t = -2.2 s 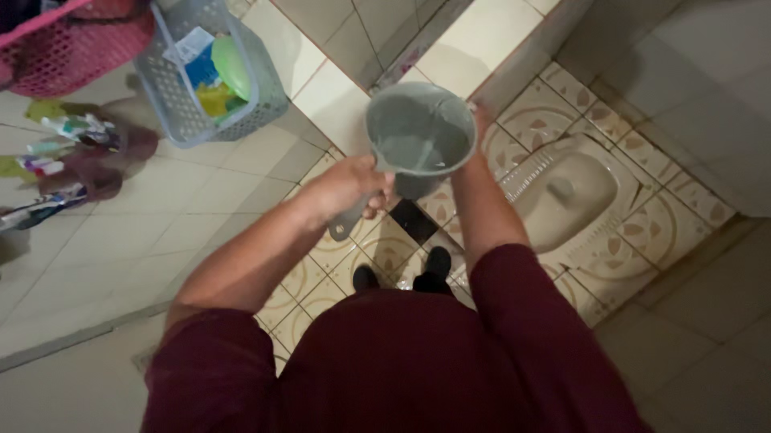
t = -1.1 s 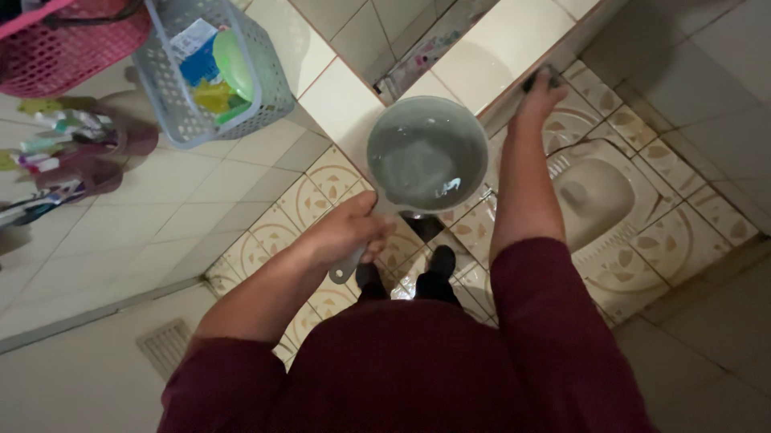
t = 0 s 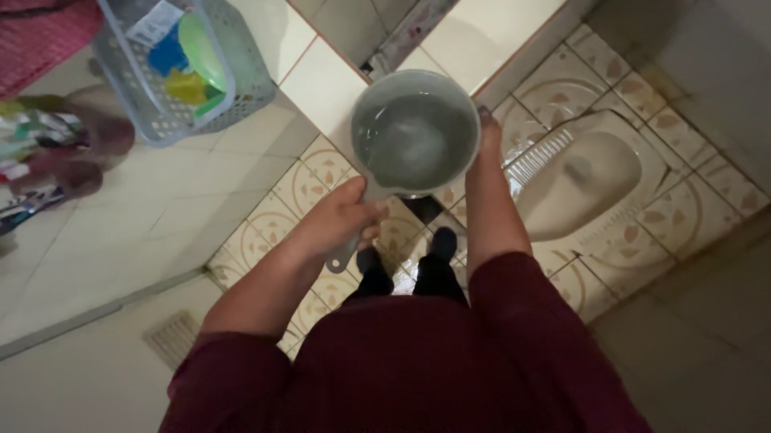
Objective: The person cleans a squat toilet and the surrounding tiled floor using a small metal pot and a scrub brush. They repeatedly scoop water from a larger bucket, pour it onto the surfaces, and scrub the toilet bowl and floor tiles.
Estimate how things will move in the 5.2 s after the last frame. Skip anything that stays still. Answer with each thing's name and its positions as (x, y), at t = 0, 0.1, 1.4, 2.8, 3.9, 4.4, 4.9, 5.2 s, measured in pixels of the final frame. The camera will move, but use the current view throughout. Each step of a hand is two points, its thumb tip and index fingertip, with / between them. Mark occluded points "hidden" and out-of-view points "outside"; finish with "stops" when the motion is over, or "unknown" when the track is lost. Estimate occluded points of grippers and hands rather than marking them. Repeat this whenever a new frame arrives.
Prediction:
grey water dipper with handle: (414, 132) (410, 140) (268, 195) (309, 214) (294, 213) (276, 197) (288, 212) (304, 205)
dark scrub pad: (484, 113) (481, 119) (452, 171) hidden hidden hidden hidden hidden
left hand: (385, 204)/(375, 202) (383, 207)/(375, 205) (273, 250)/(276, 241) (327, 255)/(328, 247) (323, 247)/(311, 237) (306, 235)/(301, 217) (317, 239)/(315, 233) (330, 236)/(328, 225)
right hand: (481, 116)/(466, 118) (481, 115)/(466, 116) (462, 149)/(451, 145) (396, 170)/(384, 151) (373, 155)/(359, 141) (381, 170)/(365, 151) (387, 161)/(373, 141) (348, 116)/(328, 96)

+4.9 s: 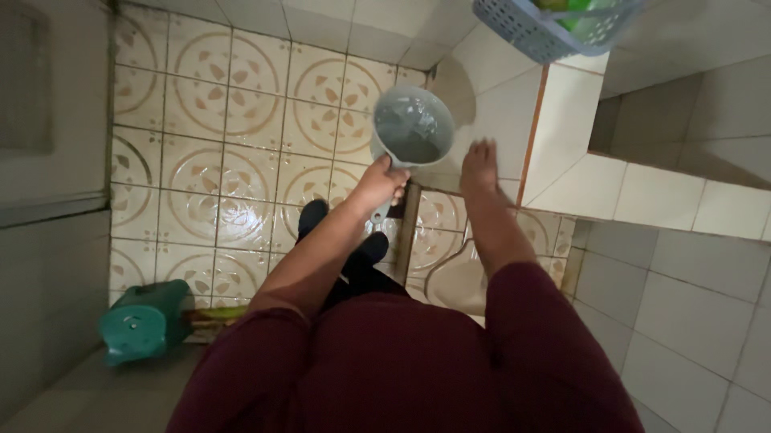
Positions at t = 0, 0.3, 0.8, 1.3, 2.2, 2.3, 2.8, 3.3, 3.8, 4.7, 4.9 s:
grey water dipper with handle: (412, 126) (414, 132) (414, 138) (404, 134) (411, 128) (409, 131) (396, 134) (414, 137) (443, 143) (446, 142) (443, 135)
left hand: (408, 172)/(405, 163) (406, 178)/(407, 166) (405, 180)/(403, 169) (399, 174)/(395, 164) (402, 170)/(398, 169) (400, 171)/(397, 166) (387, 175)/(388, 167) (401, 177)/(398, 175) (422, 186)/(417, 175) (423, 183)/(419, 173) (423, 178)/(425, 170)
right hand: (468, 169)/(473, 146) (489, 114)/(497, 85) (482, 121)/(489, 98) (479, 125)/(488, 103) (489, 120)/(502, 100) (496, 118)/(510, 101) (458, 161)/(465, 145) (455, 159)/(462, 138) (463, 144)/(473, 123) (465, 181)/(467, 155) (474, 155)/(482, 127)

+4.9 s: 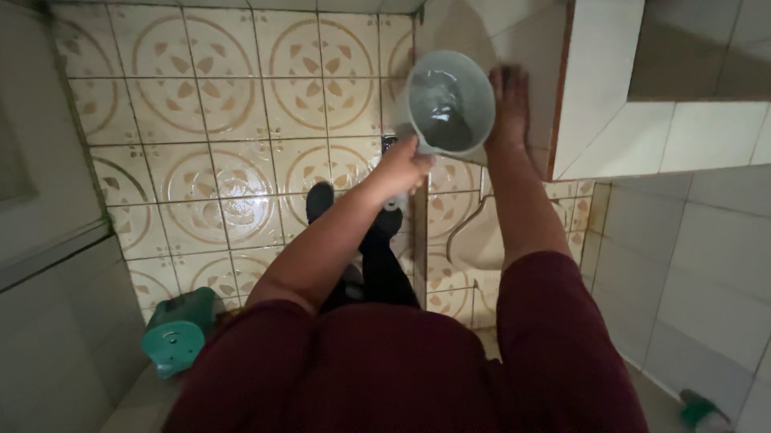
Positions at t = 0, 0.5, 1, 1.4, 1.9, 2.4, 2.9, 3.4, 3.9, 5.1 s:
grey water dipper with handle: (449, 103) (407, 114) (406, 134) (436, 128) (388, 102) (391, 85) (426, 62) (451, 22) (428, 48) (393, 69)
left hand: (434, 158)/(434, 146) (397, 168)/(393, 160) (395, 182)/(389, 172) (415, 181)/(413, 172) (379, 150)/(374, 140) (391, 132)/(387, 121) (431, 111)/(416, 97) (448, 87)/(438, 71) (431, 97)/(429, 82) (391, 123)/(387, 112)
right hand: (485, 111)/(490, 76) (479, 163)/(481, 135) (483, 160)/(488, 133) (492, 109)/(496, 73) (511, 114)/(520, 77) (494, 55)/(504, 29) (494, 25)/outside (479, 3)/outside (497, 16)/outside (470, 111)/(477, 90)

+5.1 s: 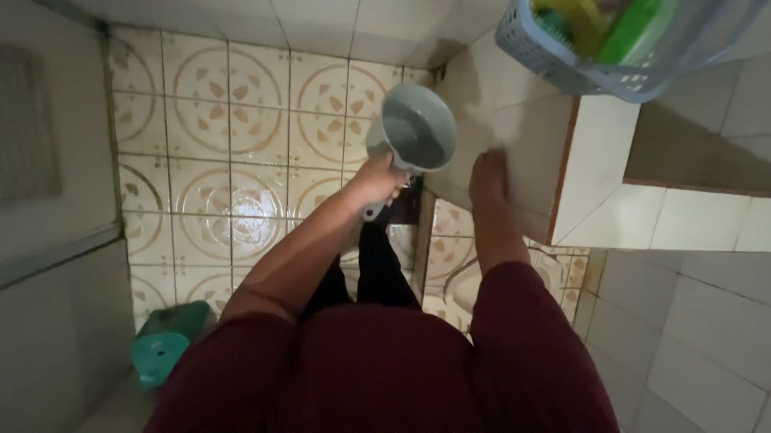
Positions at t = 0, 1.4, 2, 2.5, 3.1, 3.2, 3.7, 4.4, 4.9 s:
grey water dipper with handle: (414, 129) (423, 179) (444, 229) (535, 306) (576, 307) (569, 304) (570, 302) (564, 309) (562, 303)
dark scrub pad: hidden (532, 269) (560, 241) (567, 233) (603, 233) (594, 235) (548, 225) (634, 235) (659, 236)
left hand: (407, 175)/(405, 164) (401, 212)/(399, 208) (423, 263)/(415, 250) (513, 324)/(506, 321) (539, 341)/(534, 335) (532, 337)/(524, 332) (541, 340)/(529, 327) (536, 350)/(524, 326) (535, 341)/(519, 309)
right hand: (479, 169)/(487, 150) (549, 260)/(543, 259) (580, 239)/(579, 230) (587, 231)/(579, 220) (599, 227)/(606, 219) (598, 226)/(603, 221) (549, 221)/(554, 212) (641, 241)/(637, 227) (648, 233)/(674, 236)

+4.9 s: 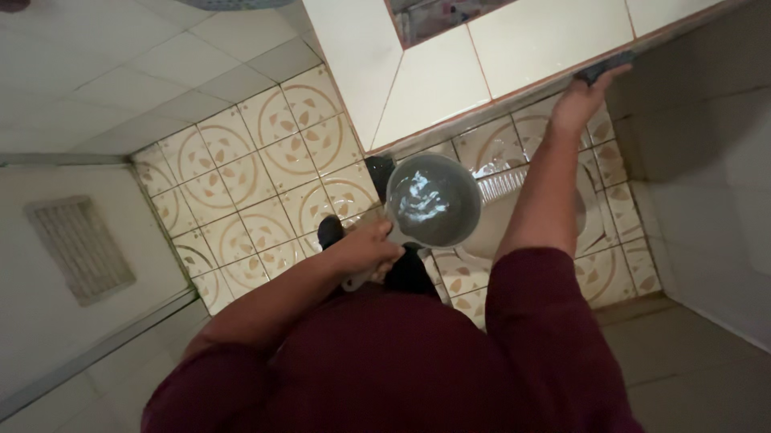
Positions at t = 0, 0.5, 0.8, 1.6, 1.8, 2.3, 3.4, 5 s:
grey water dipper with handle: (432, 201) (488, 166) (517, 153) (465, 189) (467, 187) (475, 189) (466, 185) (379, 207)
dark scrub pad: (602, 67) (529, 101) (579, 78) (553, 90) (576, 81) (551, 92) (577, 77) hidden
left hand: (398, 252)/(397, 227) (465, 199)/(457, 202) (477, 201)/(469, 205) (427, 234)/(429, 224) (428, 232)/(423, 210) (436, 233)/(445, 217) (430, 230)/(431, 222) (331, 223)/(340, 220)
right hand: (583, 73)/(626, 56) (526, 112)/(526, 93) (550, 100)/(555, 86) (539, 95)/(577, 80) (554, 94)/(596, 75) (535, 105)/(580, 85) (551, 100)/(592, 69) unknown

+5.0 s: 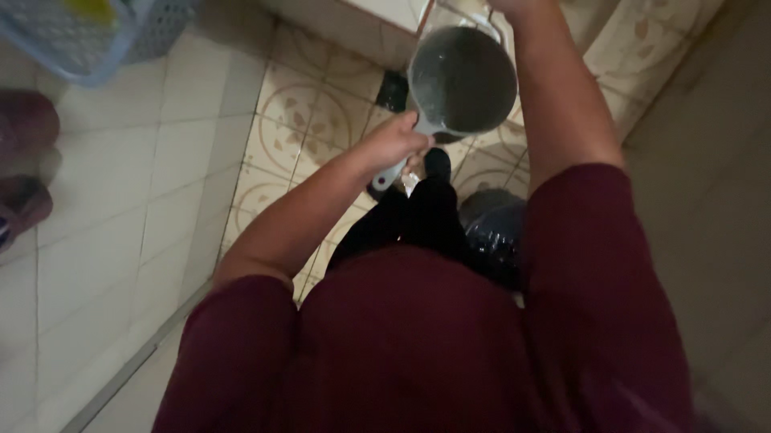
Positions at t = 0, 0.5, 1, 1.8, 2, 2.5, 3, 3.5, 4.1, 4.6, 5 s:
grey water dipper with handle: (461, 82) (453, 95) (446, 87) (452, 75) (459, 80) (448, 88) (415, 98) (428, 96) (452, 74) (453, 61) (464, 49)
dark scrub pad: hidden hidden hidden outside (428, 3) (429, 2) (442, 8) (426, 25) (453, 36) (445, 64) (432, 15)
left hand: (432, 140)/(434, 131) (426, 141)/(427, 134) (427, 137)/(425, 134) (449, 125)/(444, 123) (455, 123)/(449, 122) (443, 131)/(436, 127) (399, 142)/(398, 136) (408, 131)/(407, 125) (438, 100)/(439, 95) (437, 91)/(437, 85) (445, 74)/(450, 62)

